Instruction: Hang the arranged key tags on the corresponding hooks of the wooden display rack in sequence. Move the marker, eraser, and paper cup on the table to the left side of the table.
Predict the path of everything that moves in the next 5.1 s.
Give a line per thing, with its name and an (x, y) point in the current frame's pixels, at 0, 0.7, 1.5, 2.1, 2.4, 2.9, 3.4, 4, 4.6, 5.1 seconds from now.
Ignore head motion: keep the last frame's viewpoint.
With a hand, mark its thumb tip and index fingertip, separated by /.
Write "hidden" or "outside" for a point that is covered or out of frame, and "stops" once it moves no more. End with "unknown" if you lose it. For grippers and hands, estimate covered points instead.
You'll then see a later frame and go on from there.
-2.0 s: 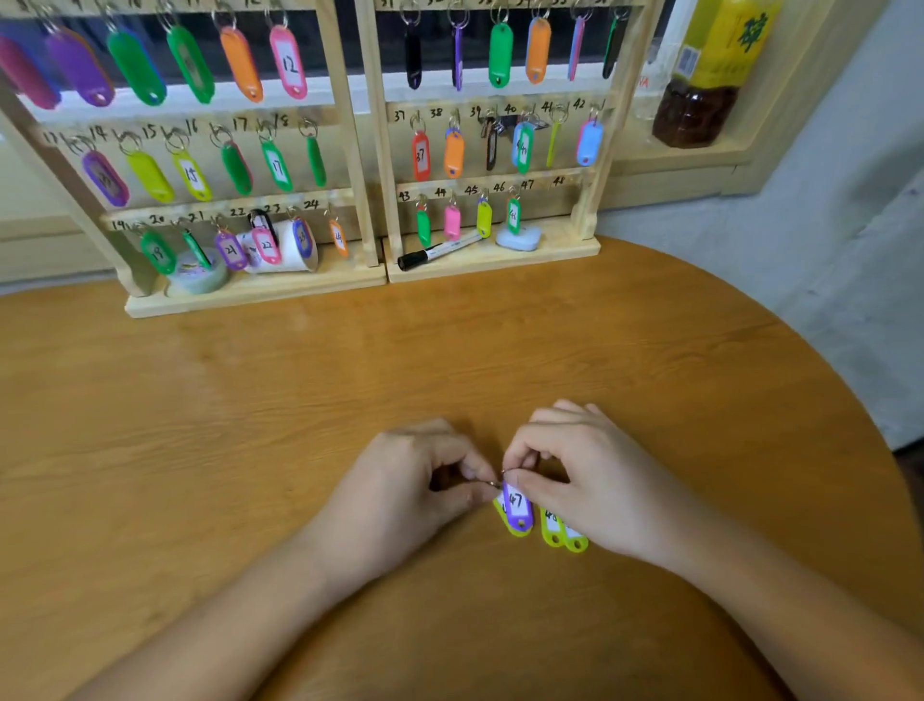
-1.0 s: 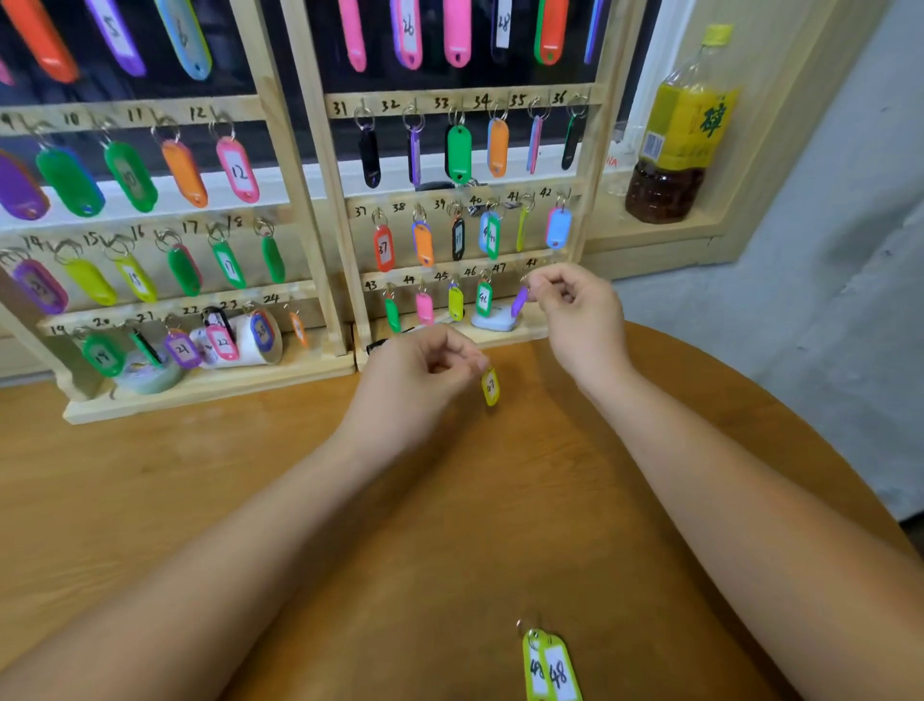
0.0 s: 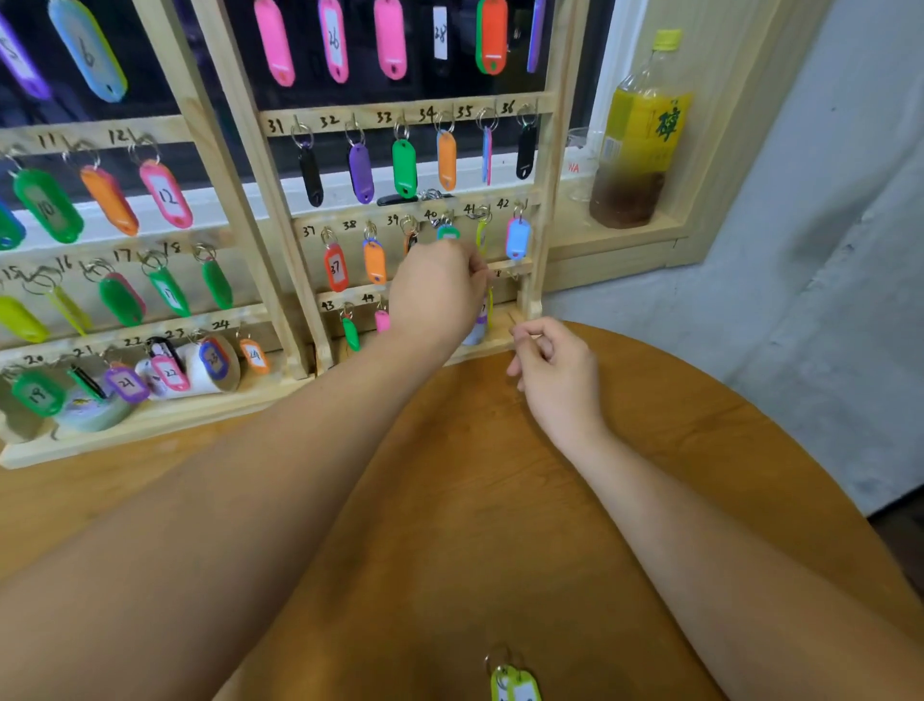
yellow key tag 48: (502, 685) (502, 685) (509, 700) (475, 564) (482, 475) (503, 336) (512, 298) stops
yellow key tag 48: (525, 688) (525, 688) outside (515, 493) (520, 337) (520, 294) (516, 297) stops
white marker with black cap: (351, 371) (351, 371) (351, 371) (351, 371) (351, 371) (351, 371) (351, 371) (351, 371) (392, 352) (301, 433)
pale blue rounded eraser case: (475, 334) (475, 334) (475, 334) (475, 334) (475, 334) (475, 334) (475, 334) (475, 334) (454, 334) (353, 410)
left hand: (477, 274)/(480, 287) (470, 333)/(465, 332) (492, 681)/(481, 652) (461, 551)/(460, 556) (474, 448)/(470, 452) (504, 307)/(504, 313) (514, 262)/(513, 265) (430, 374)/(436, 365) (362, 376)/(372, 361) (256, 458)/(255, 443)
right hand: (524, 337)/(511, 341) (513, 418)/(502, 422) (518, 680)/(522, 686) (529, 468)/(525, 479) (535, 317)/(530, 326) (527, 275)/(518, 282) (540, 301)/(529, 305) (479, 340)/(476, 332) (448, 343)/(468, 321) (357, 430)/(367, 390)

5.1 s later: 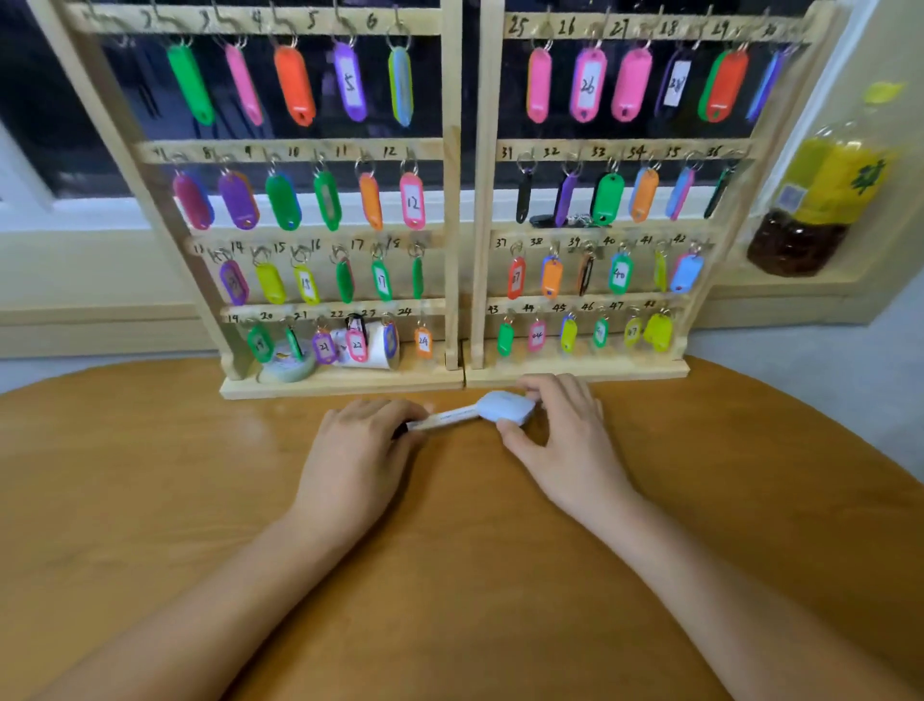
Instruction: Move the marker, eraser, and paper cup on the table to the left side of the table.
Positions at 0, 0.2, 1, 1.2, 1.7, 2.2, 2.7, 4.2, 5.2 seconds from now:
white marker with black cap: (440, 419) (388, 438) (343, 425) (343, 425) (343, 425) (343, 425) (343, 425) (239, 427) (124, 390)
pale blue rounded eraser case: (505, 408) (439, 421) (350, 430) (350, 430) (350, 430) (350, 430) (350, 430) (248, 428) (66, 415)
white paper cup: (367, 345) (367, 345) (367, 345) (372, 348) (370, 358) (277, 377) (177, 353) stops
small round lidded tub: (289, 366) (289, 366) (289, 366) (289, 366) (290, 357) (166, 407) (128, 392) (139, 371) (139, 371)
left hand: (422, 432)/(423, 419) (362, 455)/(366, 440) (292, 403)/(283, 379) (299, 398)/(285, 369) (305, 380)/(265, 381) (193, 426)/(129, 424) (146, 406)/(90, 404) (111, 477)/(112, 459) (30, 425)/(20, 408)
right hand: (507, 426)/(518, 392) (441, 444)/(448, 412) (373, 381)/(383, 361) (370, 375)/(383, 356) (376, 384)/(378, 385) (298, 402)/(300, 406) (207, 380)/(184, 386) (248, 450)/(257, 417) (48, 433)/(101, 396)

